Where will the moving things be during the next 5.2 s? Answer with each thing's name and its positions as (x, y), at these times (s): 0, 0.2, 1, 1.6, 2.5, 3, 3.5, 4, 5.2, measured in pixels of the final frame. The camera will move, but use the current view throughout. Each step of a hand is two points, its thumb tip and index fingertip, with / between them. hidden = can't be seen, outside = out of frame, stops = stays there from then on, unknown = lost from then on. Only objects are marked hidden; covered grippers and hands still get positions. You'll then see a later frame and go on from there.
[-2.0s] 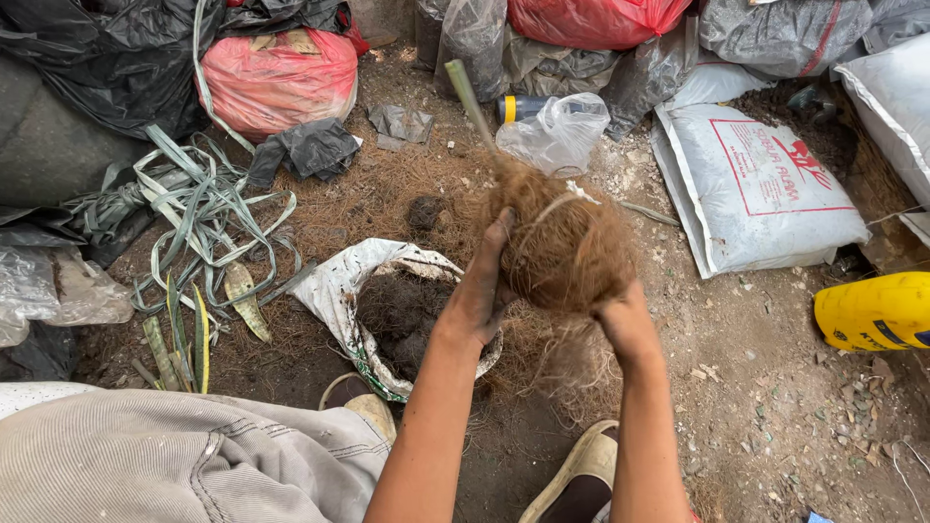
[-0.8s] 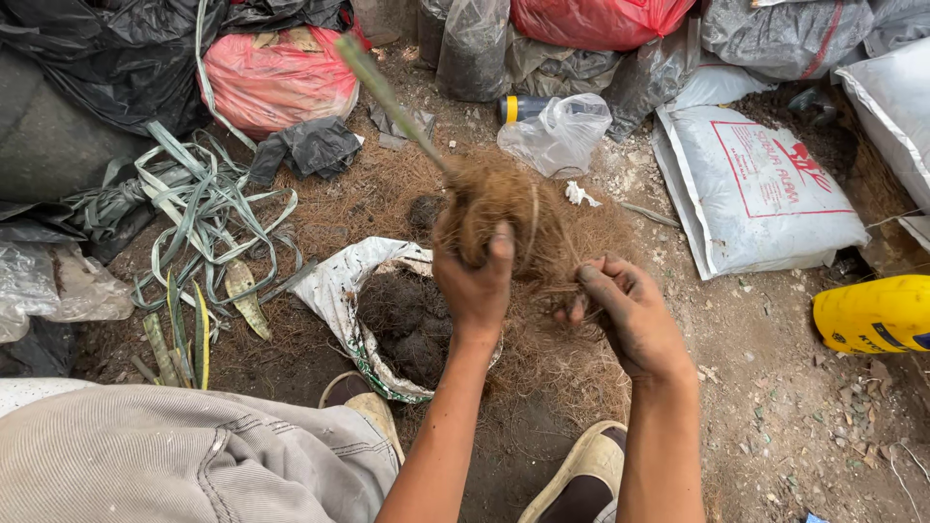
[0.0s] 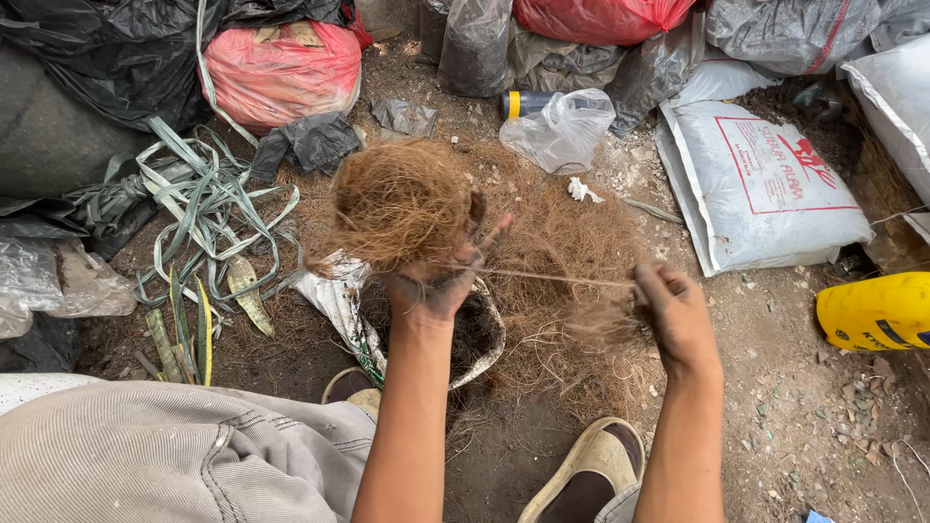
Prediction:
coconut fiber ball with plant stem: (403, 203) (397, 207) (488, 241) (484, 240) (463, 225) (435, 218) (440, 218) (451, 212) (550, 259)
tangle of string and loose fibers: (603, 323) (589, 324) (571, 306) (566, 301) (536, 332) (553, 312) (625, 335) (701, 375) (671, 380)
left hand: (370, 212)/(427, 176) (379, 197)/(439, 176) (426, 243)/(479, 228) (426, 236)/(477, 226) (432, 231)/(481, 228) (413, 223)/(466, 215) (412, 231)/(468, 221) (431, 220)/(483, 216) (497, 207)/(548, 215)
right hand: (640, 267)/(634, 274) (634, 264)/(625, 263) (598, 278)/(596, 254) (602, 261)/(599, 246) (532, 309)/(529, 281) (606, 270)/(602, 267) (715, 269)/(714, 269) (734, 324)/(740, 322) (654, 250)/(646, 254)

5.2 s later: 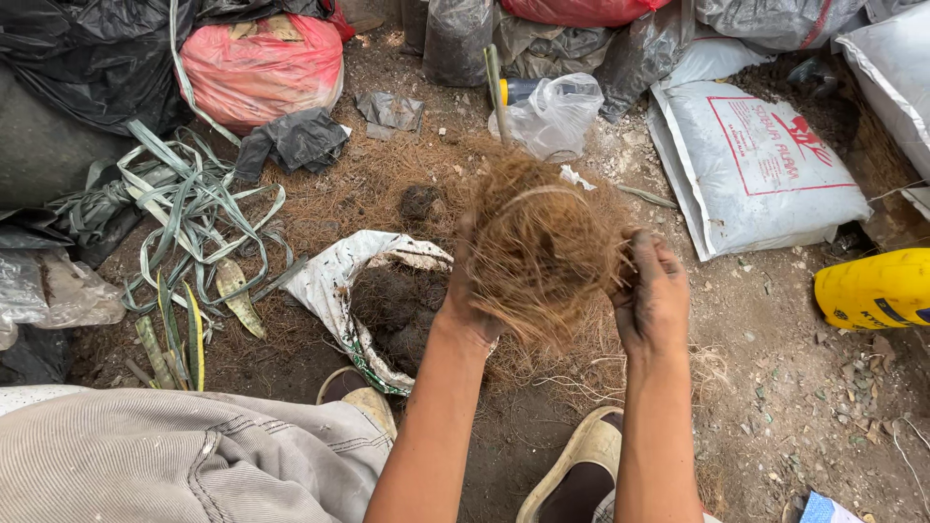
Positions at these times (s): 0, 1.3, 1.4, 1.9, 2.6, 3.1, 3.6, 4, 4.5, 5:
coconut fiber ball with plant stem: (538, 250) (508, 262) (502, 256) (461, 248) (491, 261) (501, 264) (548, 256) (541, 257) (550, 204) (530, 209)
left hand: (480, 199)/(534, 205) (438, 221)/(508, 206) (424, 217)/(498, 200) (376, 210)/(451, 187) (409, 209)/(477, 195) (440, 210)/(503, 203) (527, 228)/(523, 231) (531, 217)/(490, 217) (535, 220)/(506, 175) (508, 216)/(486, 188)
right hand: (643, 236)/(636, 240) (763, 225)/(752, 225) (754, 225)/(744, 227) (624, 249)/(629, 250) (600, 222)/(589, 219) (666, 222)/(657, 225) (625, 242)/(630, 238) (568, 261)/(570, 251) (595, 231)/(598, 227) (622, 230)/(622, 226)

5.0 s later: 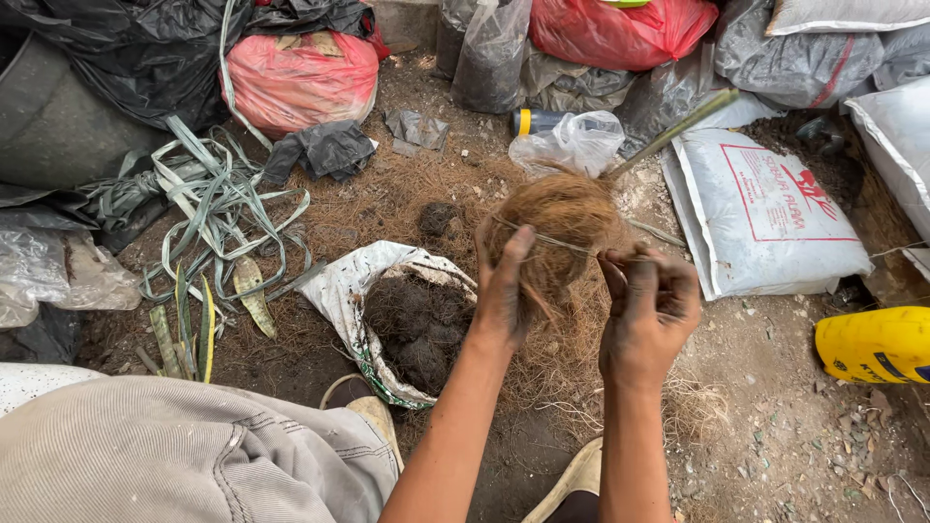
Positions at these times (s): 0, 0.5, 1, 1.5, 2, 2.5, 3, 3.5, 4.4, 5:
coconut fiber ball with plant stem: (555, 232) (510, 229) (518, 215) (567, 229) (563, 230) (561, 232) (560, 240) (565, 238) (569, 233) (576, 250)
left hand: (535, 237)/(512, 209) (470, 220)/(513, 195) (484, 214)/(502, 198) (557, 260)/(507, 203) (558, 262)/(507, 208) (561, 266)/(514, 206) (562, 271)/(518, 208) (568, 269)/(520, 206) (577, 259)/(518, 207) (582, 254)/(528, 210)
right hand: (643, 260)/(643, 257) (699, 274)/(712, 280) (669, 279)/(677, 278) (582, 268)/(587, 259) (589, 265)/(593, 255) (589, 268)/(597, 259) (582, 273)/(588, 267) (588, 273)/(589, 268) (587, 270)/(610, 258) (596, 264)/(598, 267)

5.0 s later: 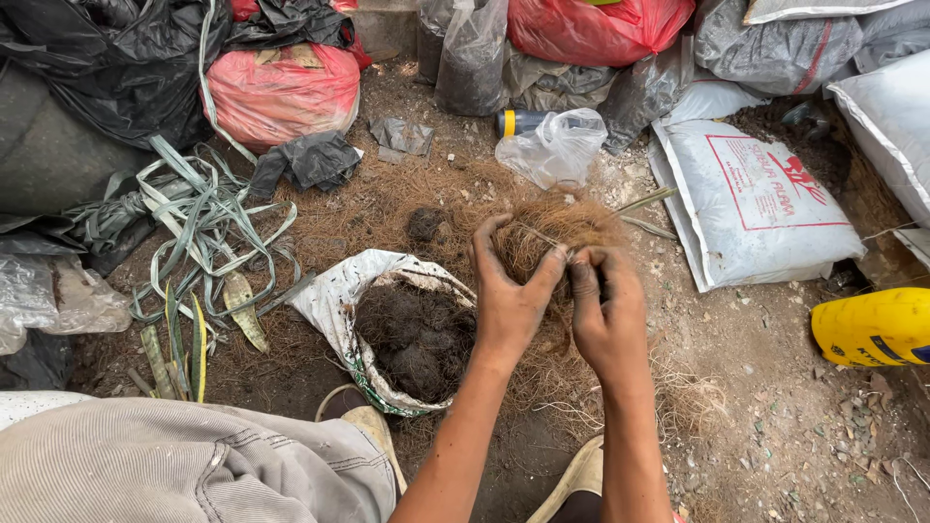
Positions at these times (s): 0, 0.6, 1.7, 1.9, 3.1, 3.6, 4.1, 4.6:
coconut fiber ball with plant stem: (557, 250) (555, 254) (552, 254) (551, 251) (433, 231) (387, 192) (368, 202) (385, 210)
left hand: (562, 254)/(508, 213) (564, 258)/(518, 220) (529, 246)/(494, 232) (523, 242)/(492, 225) (366, 237)/(363, 227) (274, 240)/(274, 234) (220, 299)/(218, 301) (194, 401)/(164, 412)
right hand: (577, 263)/(579, 266) (567, 289)/(583, 278) (580, 259)/(571, 267) (579, 253)/(575, 262) (426, 241)/(451, 219) (335, 196)/(390, 178) (320, 223)/(338, 183) (235, 379)/(230, 378)

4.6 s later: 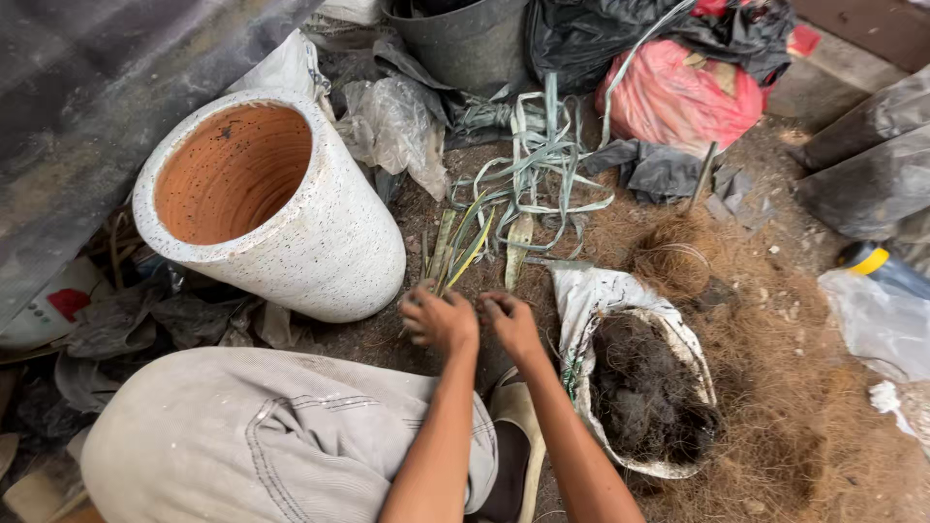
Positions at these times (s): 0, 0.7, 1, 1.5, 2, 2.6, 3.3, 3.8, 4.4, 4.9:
yellow-green snake plant cutting: (437, 261) (466, 237) (562, 214) (687, 222) (817, 218) (732, 281) (700, 267) (688, 263) (679, 266) (675, 269)
clump of dark soil: hidden hidden hidden hidden hidden (690, 394) (690, 402) (695, 400) (730, 402) (712, 403)
left hand: (453, 295)/(432, 287) (469, 278)/(466, 276) (544, 272)/(552, 271) (654, 282)/(656, 281) (769, 304)/(772, 297) (703, 373)/(708, 368) (706, 348)/(708, 338) (699, 344)/(705, 336) (697, 342)/(704, 338) (693, 344)/(696, 338)
right hand: (485, 300)/(479, 295) (509, 287)/(503, 280) (610, 279)/(606, 268) (646, 359)/(677, 326) (703, 375)/(734, 370) (670, 417)/(722, 391) (665, 410)/(698, 406) (691, 403)/(710, 405) (771, 399)/(731, 379) (735, 389)/(718, 381)

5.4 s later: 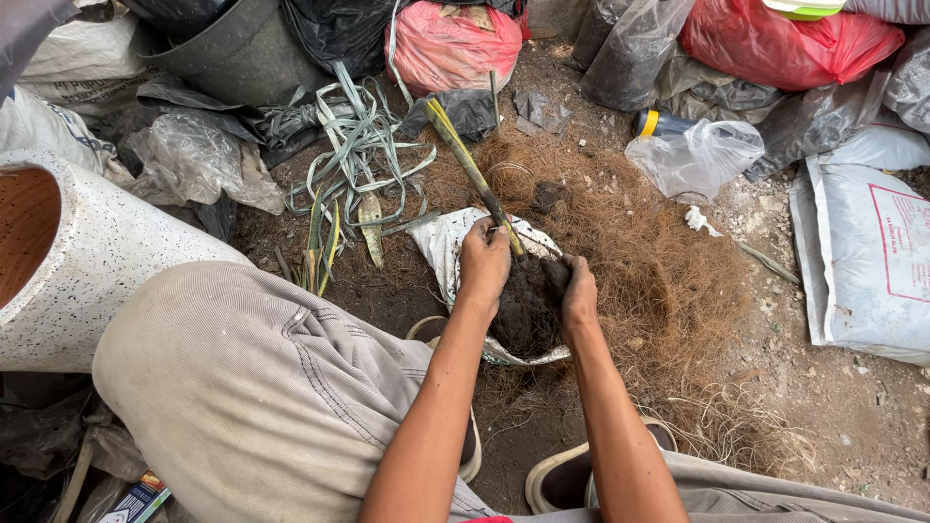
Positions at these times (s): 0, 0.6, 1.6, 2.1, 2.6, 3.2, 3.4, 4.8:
clump of dark soil: (555, 276) (566, 283) (545, 273) (544, 274) (554, 275) (555, 276) (545, 281) (594, 248)
right hand: (573, 257)/(558, 263) (583, 261)/(568, 264) (540, 276)/(559, 258) (530, 287)/(543, 267) (551, 277)/(567, 260) (550, 280)/(566, 266) (534, 293)/(549, 274) (598, 248)/(595, 248)

